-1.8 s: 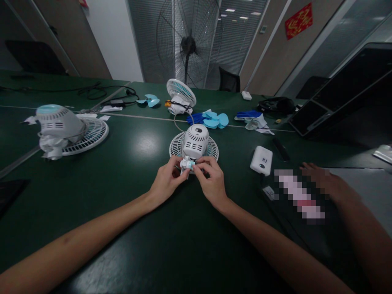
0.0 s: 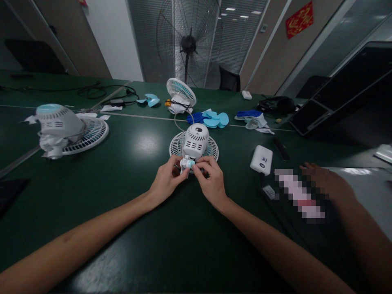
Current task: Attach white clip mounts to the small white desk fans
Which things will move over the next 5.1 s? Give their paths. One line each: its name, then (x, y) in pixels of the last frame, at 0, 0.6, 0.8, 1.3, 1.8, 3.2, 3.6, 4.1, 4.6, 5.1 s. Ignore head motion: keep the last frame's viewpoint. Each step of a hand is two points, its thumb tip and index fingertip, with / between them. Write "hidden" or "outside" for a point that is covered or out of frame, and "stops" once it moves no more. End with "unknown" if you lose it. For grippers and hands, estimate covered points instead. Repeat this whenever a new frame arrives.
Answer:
right hand: (195, 167)/(193, 168) (197, 169)/(193, 164) (197, 168)/(194, 163) (196, 167)/(194, 164) (196, 167)/(194, 167) (194, 168)/(193, 175) (193, 168)/(194, 178) (197, 168)/(193, 164) (196, 169)/(190, 166) (196, 172)/(187, 168)

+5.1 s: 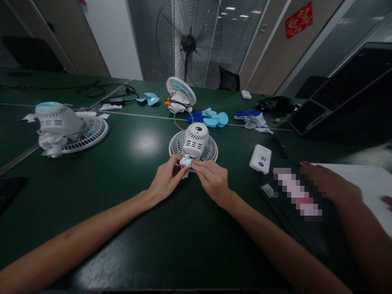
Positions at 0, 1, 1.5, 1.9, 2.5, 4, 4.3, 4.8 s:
small white desk fan with black label: (195, 143) (195, 143) (195, 143) (195, 143) (195, 143) (185, 138) (144, 116) (130, 109)
left hand: (188, 168)/(186, 162) (188, 168)/(186, 162) (188, 169)/(186, 163) (188, 169)/(186, 163) (188, 169)/(186, 163) (169, 148)/(172, 142) (139, 128)/(136, 122) (116, 121)/(105, 110)
right hand: (196, 170)/(187, 166) (196, 168)/(189, 166) (196, 167)/(190, 166) (195, 166)/(191, 165) (194, 164)/(192, 163) (201, 162)/(196, 164) (200, 163)/(194, 166) (199, 163)/(193, 167)

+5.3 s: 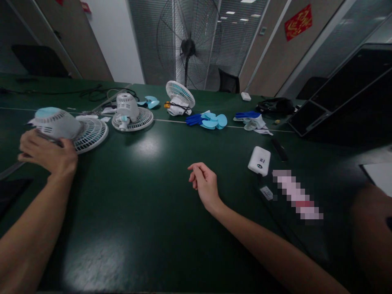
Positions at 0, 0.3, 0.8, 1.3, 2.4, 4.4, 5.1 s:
white desk fan with light blue cap: (64, 128) (71, 124) (72, 123) (72, 123) (73, 127) hidden (167, 156)
white plastic clip mount: hidden hidden hidden hidden (159, 158) (197, 188) (203, 187)
left hand: (103, 136)/(92, 132) (86, 136)/(69, 127) (90, 136)/(81, 127) (97, 135)/(88, 128) (162, 153)/(161, 148) unknown
right hand: (194, 166)/(188, 170) (193, 167)/(188, 171) (192, 167)/(187, 172) (191, 167)/(186, 172) (196, 163)/(188, 164) (192, 167)/(182, 178) (196, 169)/(193, 185)

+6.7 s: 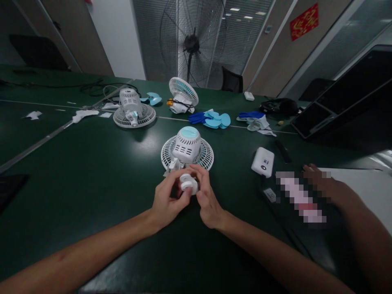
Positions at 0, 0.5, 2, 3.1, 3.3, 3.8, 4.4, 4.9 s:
right hand: (197, 188)/(192, 166) (194, 180)/(195, 180) (195, 175)/(190, 167) (195, 175)/(189, 168) (196, 174)/(189, 167) (192, 178)/(185, 168) (187, 177)/(189, 175) (190, 177)/(186, 174)

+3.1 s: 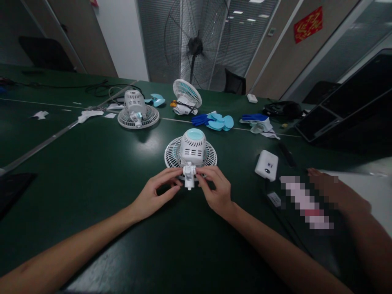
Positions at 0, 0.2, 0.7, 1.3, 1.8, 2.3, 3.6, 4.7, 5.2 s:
right hand: (200, 177)/(195, 170) (200, 176)/(194, 169) (197, 180)/(190, 170) (191, 180)/(193, 177) (195, 180)/(191, 176) stops

